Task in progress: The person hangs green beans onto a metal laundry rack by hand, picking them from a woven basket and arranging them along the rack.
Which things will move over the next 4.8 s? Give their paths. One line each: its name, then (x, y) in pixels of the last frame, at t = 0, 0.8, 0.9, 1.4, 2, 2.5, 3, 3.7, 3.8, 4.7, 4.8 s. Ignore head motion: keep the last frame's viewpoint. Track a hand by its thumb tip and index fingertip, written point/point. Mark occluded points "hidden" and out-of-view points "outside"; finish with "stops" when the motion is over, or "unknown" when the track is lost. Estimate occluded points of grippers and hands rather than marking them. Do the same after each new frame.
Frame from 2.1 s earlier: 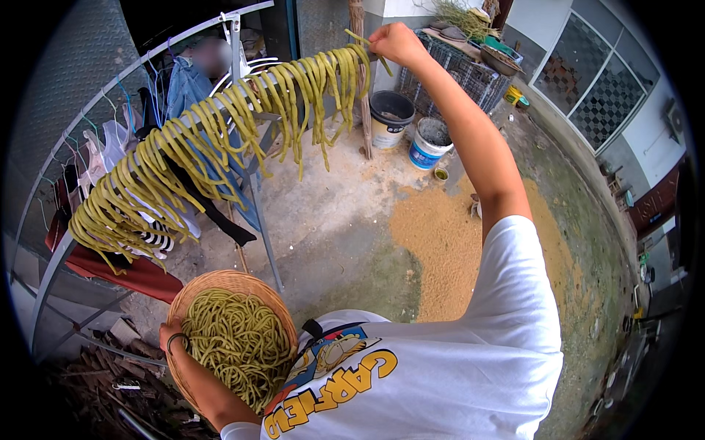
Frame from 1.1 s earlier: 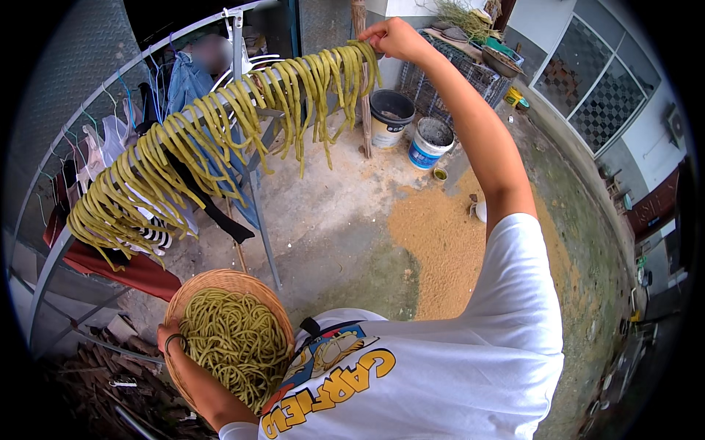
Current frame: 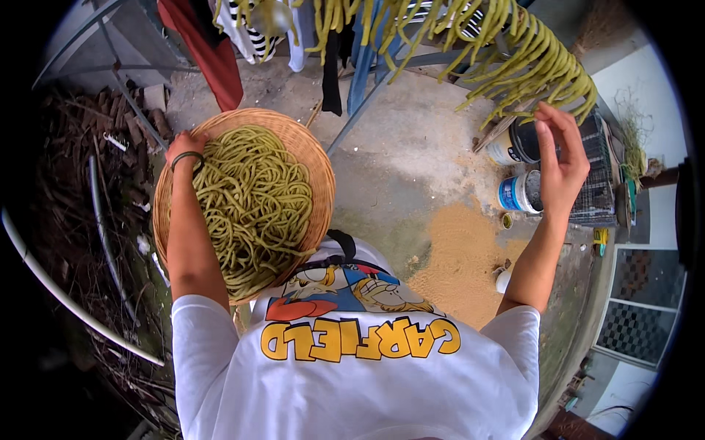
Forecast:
woven basket of green beans: (245, 205) (234, 267) (232, 272) (205, 270) (198, 211) (195, 187) stops
long green bean: hidden (233, 253) (233, 253) (171, 235) (160, 16) outside outside stops
long green bean: hidden hidden hidden hidden hidden hidden hidden (195, 174) (169, 161) outside outside
left hand: (207, 132)/(188, 134) (180, 233)/(170, 243) (176, 239)/(167, 250) (150, 246)/(144, 258) (153, 176)/(144, 186) (157, 144)/(148, 150) (152, 153)/(143, 159) stops
right hand: (537, 126)/(540, 109) (242, 243)/(244, 242) (233, 243)/(235, 242) (165, 217)/(165, 217) (154, 10)/(155, 3) outside (197, 1)/outside (209, 174)/(211, 172) (179, 158)/(181, 156) unknown

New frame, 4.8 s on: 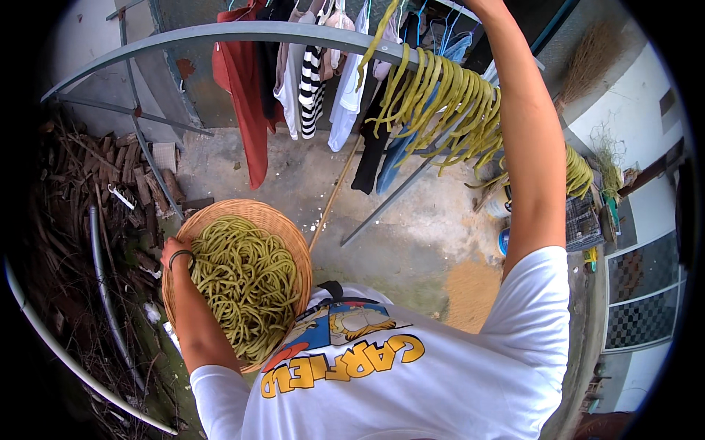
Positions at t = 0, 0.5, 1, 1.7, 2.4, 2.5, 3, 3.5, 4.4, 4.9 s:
long green bean: (393, 5) (362, 54) (343, 63) (343, 63) hidden hidden hidden hidden hidden hidden
small bunch of long green beans: hidden hidden hidden (243, 246) outside outside (380, 16) (374, 30) (365, 37) (380, 35)
right hand: outside (358, 42)/(367, 38) (264, 255)/(250, 239) (246, 253)/(240, 250) outside outside outside/(403, 5) (392, 1)/(382, 5) (390, 21)/(380, 18) (266, 276)/(260, 267)

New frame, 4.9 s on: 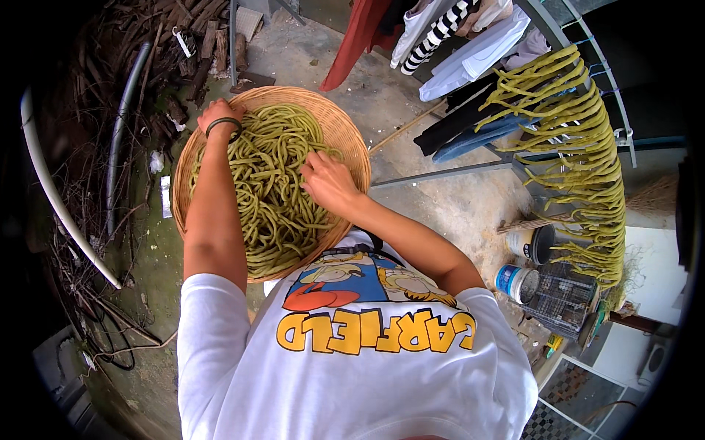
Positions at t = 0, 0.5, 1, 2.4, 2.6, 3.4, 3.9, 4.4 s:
woven basket of green beans: (272, 183) (270, 182) (264, 181) (269, 181) (271, 181) (261, 181) (259, 176) (255, 177)
long green bean: hidden (313, 156) (561, 50) (571, 48) (571, 48) (571, 48) hidden hidden
long green bean: hidden hidden hidden hidden (307, 177) (519, 56) (624, 53) (581, 33)
left hand: (242, 107)/(222, 104) (243, 106)/(223, 104) (241, 109)/(223, 108) (237, 107)/(217, 105) (240, 105)/(219, 103) (237, 108)/(217, 108) (235, 107)/(214, 111) (227, 110)/(205, 111)
right hand: (308, 185)/(307, 172) (322, 162)/(311, 154) (590, 71)/(584, 50) (391, 172)/(388, 159) (320, 190)/(315, 184) (521, 68)/(516, 58) (637, 56)/(631, 48) (593, 35)/(587, 28)

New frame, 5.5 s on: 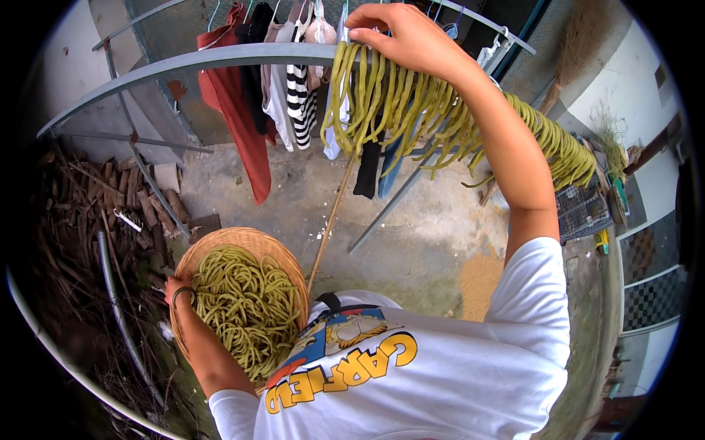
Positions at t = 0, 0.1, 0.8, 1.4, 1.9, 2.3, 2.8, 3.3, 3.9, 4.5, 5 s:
long green bean: hidden hidden hidden (241, 290) (257, 23) (367, 10) (354, 65) (328, 69) hidden hidden hidden
long green bean: hidden hidden hidden hidden hidden hidden hidden hidden (244, 289) (304, 47) (319, 53)
right hand: (356, 33)/(356, 26) (333, 42)/(332, 34) (270, 285)/(262, 280) (243, 296)/(246, 295) (266, 4)/(267, 1) (377, 3)/(364, 5) (344, 57)/(363, 48) (269, 276)/(263, 257) (252, 292)/(249, 287) (295, 20)/(294, 11) (317, 29)/(326, 23)

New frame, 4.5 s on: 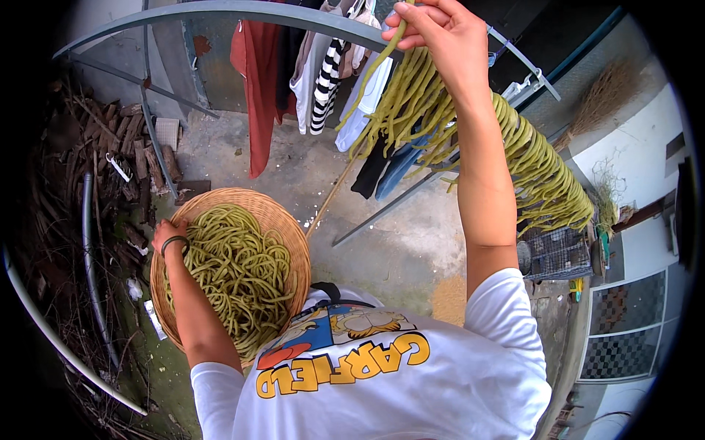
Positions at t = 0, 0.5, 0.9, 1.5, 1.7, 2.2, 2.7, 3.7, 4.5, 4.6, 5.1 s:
long green bean: hidden hidden hidden (253, 185) (280, 84) (407, 26) (400, 47) hidden hidden hidden hidden
long green bean: hidden hidden hidden hidden hidden hidden hidden (270, 255) (347, 139) (378, 95) (378, 50)
right hand: (403, 4)/outside (410, 19)/(416, 18) (258, 264)/(257, 254) (262, 196)/(258, 183) (300, 100)/(297, 81) (413, 19)/(398, 15) (405, 40)/(399, 34) (275, 258)/(271, 256) (348, 128)/(344, 117) (381, 68)/(380, 55) (378, 23)/(379, 19)

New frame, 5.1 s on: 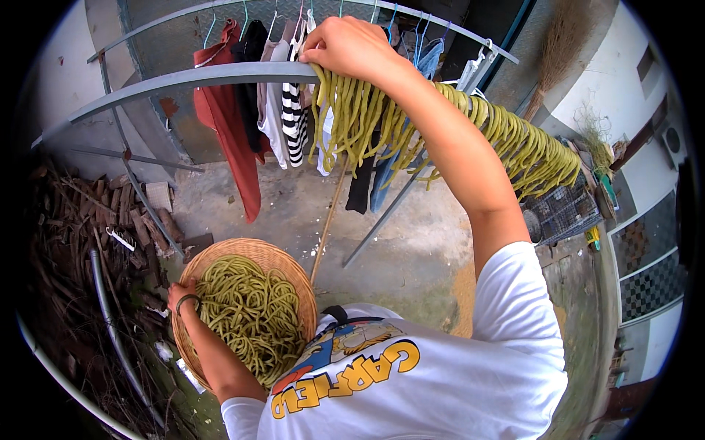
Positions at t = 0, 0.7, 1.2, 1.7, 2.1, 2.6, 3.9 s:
pair of long green beans: hidden hidden hidden (249, 283) (208, 116) (291, 20) (305, 67)
right hand: (307, 55)/(309, 50) (316, 58)/(318, 46) (279, 292)/(278, 288) (254, 288)/(247, 281) (224, 111)/(199, 101) (291, 25)/(280, 23) (295, 56)/(286, 46)

